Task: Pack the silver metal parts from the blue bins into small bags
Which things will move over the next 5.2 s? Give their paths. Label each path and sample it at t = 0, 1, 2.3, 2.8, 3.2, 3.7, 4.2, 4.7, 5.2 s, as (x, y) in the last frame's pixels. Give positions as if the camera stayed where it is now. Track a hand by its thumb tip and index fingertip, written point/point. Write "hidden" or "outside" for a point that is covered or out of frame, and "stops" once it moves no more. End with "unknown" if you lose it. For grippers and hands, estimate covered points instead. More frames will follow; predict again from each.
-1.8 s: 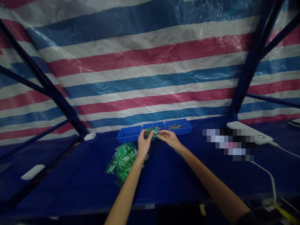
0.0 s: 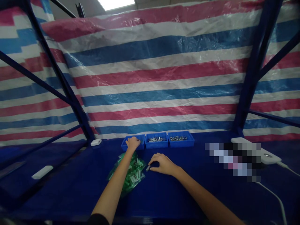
small silver metal part: (148, 168) (161, 143) hidden hidden hidden hidden hidden hidden hidden
small green bag of parts: hidden hidden hidden (147, 166) (152, 159) (160, 147) (160, 145) (140, 132) (139, 141)
left hand: (139, 141)/(140, 141) (160, 144)/(163, 149) (175, 164)/(177, 159) unknown
right hand: (150, 170)/(149, 167) (162, 143)/(161, 142) unknown

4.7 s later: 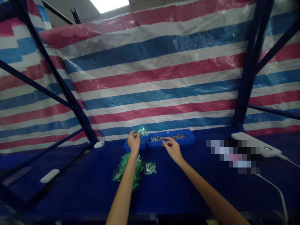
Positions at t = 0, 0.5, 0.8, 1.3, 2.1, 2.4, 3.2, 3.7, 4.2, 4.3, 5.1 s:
small green bag of parts: (141, 132) (141, 141) (141, 141) (141, 141) (141, 141) (141, 141) (141, 141) (141, 141) (141, 141) hidden hidden
small green bag of parts: (150, 168) (150, 168) (150, 168) (153, 159) (154, 153) (152, 154) (162, 135) (162, 135) (161, 136) (161, 138) (140, 140)
left hand: (139, 133)/(137, 131) (141, 139)/(139, 136) (144, 155)/(145, 144) (148, 170)/(147, 156) (149, 153)/(151, 155) (148, 153)/(149, 155) (160, 136)/(160, 136) (160, 137)/(160, 138) (160, 138)/(158, 135) (159, 139)/(159, 136) (140, 138)/(138, 141)
right hand: (163, 141)/(163, 139) (164, 142)/(162, 141) (154, 163)/(153, 158) (155, 164)/(154, 158) (157, 150)/(156, 153) (157, 150)/(154, 152) (165, 137)/(165, 135) (164, 137)/(165, 134) (164, 138)/(163, 136) (164, 139)/(163, 138) (154, 150)/(153, 147)

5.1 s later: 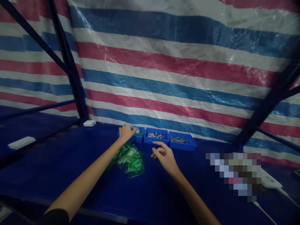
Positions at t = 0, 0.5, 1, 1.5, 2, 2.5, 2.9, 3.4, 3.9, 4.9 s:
pile of green bags: (128, 159) (128, 159) (132, 161) (141, 161) (143, 167) stops
small green bag of parts: hidden hidden hidden (157, 154) (158, 152) (153, 145) (138, 130) (138, 131) (138, 131) hidden
small green bag of parts: hidden hidden hidden hidden hidden hidden hidden hidden (159, 152) (152, 133)
left hand: (137, 129)/(134, 131) (134, 140)/(133, 131) (135, 159)/(132, 149) (142, 160)/(140, 148) (142, 146)/(145, 145) (157, 147)/(153, 147) (138, 127)/(136, 125) (142, 128)/(142, 124) (154, 148)/(154, 148) (146, 135)/(146, 135)
right hand: (153, 148)/(152, 143) (139, 177)/(137, 160) (146, 167)/(143, 163) (159, 149)/(158, 147) (160, 149)/(162, 146) (158, 145)/(158, 143) (162, 145)/(162, 138) (156, 162)/(159, 150) (160, 156)/(161, 152) (164, 142)/(165, 134)

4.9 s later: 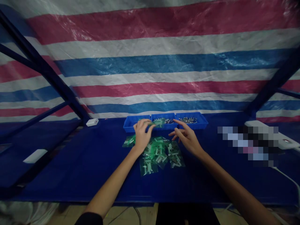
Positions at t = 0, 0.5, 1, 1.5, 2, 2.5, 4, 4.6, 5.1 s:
small green bag of parts: (159, 122) (143, 121) (143, 123) (143, 123) (143, 123) (143, 123) hidden hidden hidden
small green bag of parts: hidden hidden hidden hidden (165, 142) (167, 132) (144, 121) stops
small green bag of parts: (176, 161) (176, 161) (176, 161) (176, 161) (174, 149) (176, 154) stops
left hand: (153, 125)/(153, 125) (140, 122)/(140, 124) (146, 124)/(147, 121) (164, 138)/(165, 137) (168, 140)/(167, 139) (167, 135)/(164, 134) (140, 123)/(139, 123) (149, 126)/(148, 120) outside/(237, 186)
right hand: (174, 130)/(173, 120) (176, 128)/(170, 125) (171, 138)/(169, 138) (172, 153)/(172, 142) (171, 141)/(171, 134) (171, 137)/(172, 129) (169, 145)/(168, 145) (215, 131)/(212, 124) (280, 141)/(276, 132)

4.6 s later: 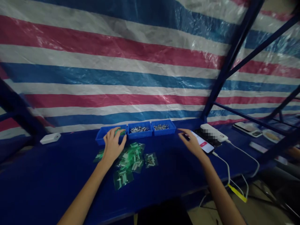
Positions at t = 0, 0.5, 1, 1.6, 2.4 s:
left hand: (125, 136)/(125, 131) (197, 215)/(197, 177) (195, 207)/(200, 170) (194, 206)/(199, 173) (210, 176)/(200, 165)
right hand: (180, 135)/(178, 129) (219, 138)/(217, 132) (224, 142)/(219, 144) (220, 142)/(218, 135) (210, 138)/(209, 136)

